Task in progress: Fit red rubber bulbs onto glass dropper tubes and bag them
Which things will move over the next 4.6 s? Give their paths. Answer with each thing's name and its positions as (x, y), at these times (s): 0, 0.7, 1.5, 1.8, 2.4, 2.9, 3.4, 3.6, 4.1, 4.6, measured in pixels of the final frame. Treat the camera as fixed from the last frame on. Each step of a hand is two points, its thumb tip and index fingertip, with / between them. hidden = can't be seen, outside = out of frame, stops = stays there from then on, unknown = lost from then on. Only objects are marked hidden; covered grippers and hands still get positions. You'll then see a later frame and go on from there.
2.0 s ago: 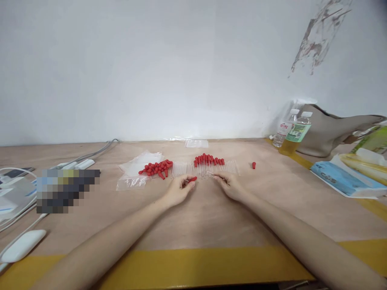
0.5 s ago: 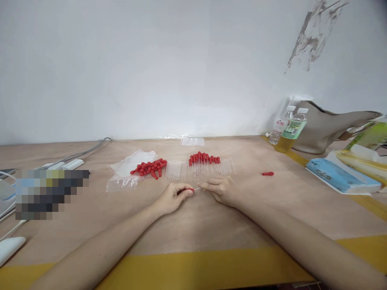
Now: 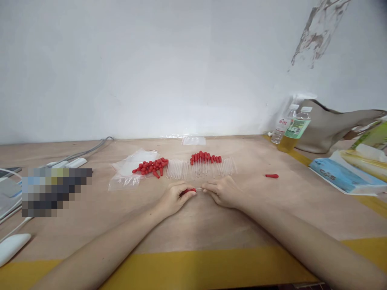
red rubber bulb: (190, 190) (191, 190) (216, 159) (220, 160) stops
glass dropper tube: (201, 189) (200, 190) (219, 168) hidden hidden hidden hidden hidden hidden hidden
red rubber bulb: (272, 176) (272, 176) (272, 176) (272, 176) (238, 161) (237, 166) hidden hidden hidden (237, 164)
glass dropper tube: hidden hidden hidden hidden hidden hidden hidden hidden (231, 164) (211, 163)
left hand: (195, 192)/(196, 193) (195, 193)/(197, 191) (159, 176)/(156, 174) (157, 177)/(155, 176) (157, 178)/(156, 176) (158, 178)/(156, 176) (159, 177)/(157, 174) (159, 178)/(161, 176) (164, 172)/(164, 173) (193, 187)/(195, 186)
right hand: (208, 190)/(203, 191) (203, 191)/(202, 195) (213, 161)/(214, 162) (248, 167)/(246, 163) (239, 165)/(241, 165) (236, 162)/(238, 164) (232, 165)/(234, 169) (231, 165)/(234, 169) (231, 163)/(234, 167) (216, 171)/(213, 169)

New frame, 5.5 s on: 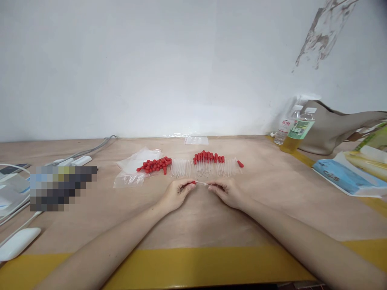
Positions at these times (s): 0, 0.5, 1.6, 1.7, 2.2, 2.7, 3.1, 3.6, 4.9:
red rubber bulb: (193, 183) (195, 189) (195, 188) (201, 179) (217, 158) hidden hidden hidden hidden
glass dropper tube: (203, 184) (204, 188) (205, 188) (211, 181) (220, 168) hidden hidden hidden hidden
glass dropper tube: hidden hidden hidden hidden hidden hidden hidden (225, 163) (216, 158)
left hand: (195, 185)/(198, 185) (197, 191)/(199, 193) (194, 190)/(199, 182) (192, 189)/(195, 178) (191, 189)/(195, 189) (192, 190)/(195, 188) (192, 190)/(195, 188) (193, 190)/(196, 189) (178, 169)/(176, 164)
right hand: (211, 187)/(205, 186) (213, 188)/(208, 189) (210, 189)/(212, 191) (215, 181)/(216, 186) (215, 160)/(215, 158) (234, 159)/(235, 160) (235, 167)/(237, 168) (228, 166)/(228, 167) (222, 162)/(216, 159)

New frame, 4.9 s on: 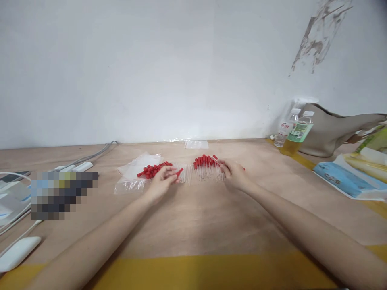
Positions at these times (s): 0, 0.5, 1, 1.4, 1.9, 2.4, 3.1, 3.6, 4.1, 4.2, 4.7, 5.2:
red rubber bulb: (179, 172) (192, 185) (193, 187) (196, 196) (195, 197) (195, 198) (224, 161) hidden hidden hidden hidden hidden
glass dropper tube: (217, 162) (206, 182) (202, 188) (204, 194) (204, 196) (203, 197) (227, 171) hidden hidden hidden hidden hidden
red rubber bulb: hidden hidden hidden hidden hidden hidden hidden hidden hidden hidden (162, 172) (189, 189)
glass dropper tube: hidden hidden hidden hidden hidden hidden hidden hidden (228, 168) (228, 169) (220, 168) (208, 187)
left hand: (179, 174)/(177, 169) (193, 190)/(194, 183) (196, 190)/(198, 189) (198, 197)/(202, 199) (199, 199)/(201, 201) (200, 200)/(202, 200) (197, 200)/(201, 191) (197, 201)/(201, 194) (191, 192)/(192, 190) (180, 181)/(179, 183) (165, 175)/(164, 172) (194, 192)/(187, 190)
right hand: (223, 166)/(217, 163) (211, 184)/(206, 184) (207, 190)/(202, 191) (210, 192)/(205, 195) (210, 195)/(210, 200) (207, 196)/(211, 204) (221, 165)/(221, 166) (232, 166)/(235, 168) (228, 171)/(231, 175) (227, 167)/(230, 173) (224, 172)/(224, 174) (214, 190)/(210, 190)

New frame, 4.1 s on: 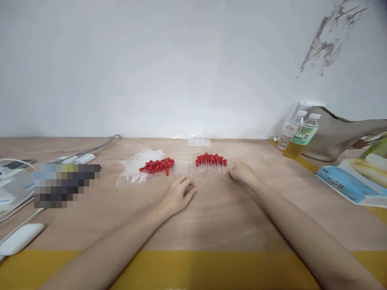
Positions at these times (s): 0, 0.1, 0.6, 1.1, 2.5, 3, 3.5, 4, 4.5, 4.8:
red rubber bulb: hidden hidden (164, 167) (190, 185) (197, 193) (195, 198) (214, 170) (230, 162) stops
glass dropper tube: (230, 168) (230, 168) (223, 166) (210, 184) (205, 192) (204, 196) (223, 176) hidden hidden hidden
left hand: (193, 188)/(193, 187) (182, 177)/(181, 180) (166, 171)/(166, 168) (195, 189)/(188, 186) (201, 196)/(203, 196) (200, 199)/(203, 200) (197, 196)/(200, 180) (196, 196)/(200, 191) stops
right hand: (230, 170)/(233, 174) (229, 166)/(232, 172) (226, 170)/(226, 173) (216, 187)/(211, 188) (212, 191)/(208, 193) (207, 195)/(210, 202) (223, 176)/(221, 181) (228, 166)/(228, 166) (236, 169)/(239, 169) (234, 173)/(236, 174)

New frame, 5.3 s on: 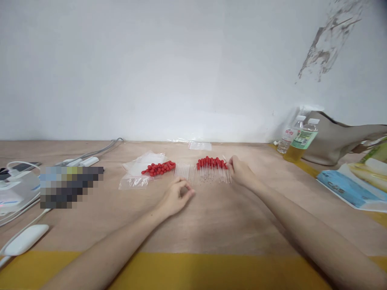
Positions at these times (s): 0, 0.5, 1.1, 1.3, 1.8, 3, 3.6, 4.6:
red rubber bulb: hidden hidden (169, 161) (172, 156) (200, 185) (206, 196) (202, 200) (234, 159)
glass dropper tube: (227, 162) (223, 182) (221, 182) (221, 181) (215, 185) (212, 195) (211, 199) (238, 169)
left hand: (192, 189)/(190, 191) (174, 168)/(171, 161) (174, 165)/(172, 158) (177, 161)/(177, 154) (200, 191)/(200, 186) (204, 197)/(207, 200) (206, 202)/(206, 202) (198, 200)/(202, 188)
right hand: (229, 165)/(228, 165) (227, 185)/(221, 182) (226, 187)/(219, 185) (226, 186)/(220, 184) (219, 188)/(215, 188) (215, 194)/(211, 194) (213, 197)/(216, 203) (232, 166)/(234, 170)

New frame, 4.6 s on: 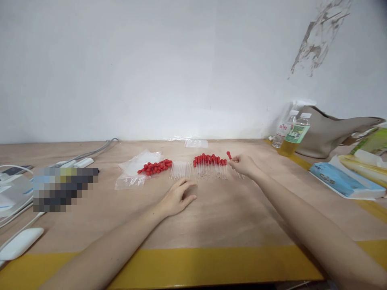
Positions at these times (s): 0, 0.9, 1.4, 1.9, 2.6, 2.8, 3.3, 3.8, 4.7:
red rubber bulb: (229, 155) (229, 162) stops
red rubber bulb: hidden hidden hidden hidden (164, 157) (163, 155) (189, 180) (192, 186) (195, 192)
glass dropper tube: hidden (239, 170) (231, 167) (221, 165) (208, 181) (207, 181) (210, 177) (205, 185) (204, 191)
left hand: (195, 197)/(199, 185) (195, 196)/(198, 191) (195, 197)/(198, 191) (181, 179)/(177, 182) (165, 161)/(168, 161) (165, 159)/(166, 157) (194, 184)/(187, 180) (196, 189)/(198, 187) (197, 193)/(201, 195)
right hand: (228, 162)/(230, 166) (238, 168)/(241, 171) (230, 167)/(235, 171) (227, 169)/(226, 170) (217, 183)/(212, 184) (216, 182)/(212, 184) (218, 180)/(215, 182) (213, 187)/(210, 189) (212, 189)/(207, 190)

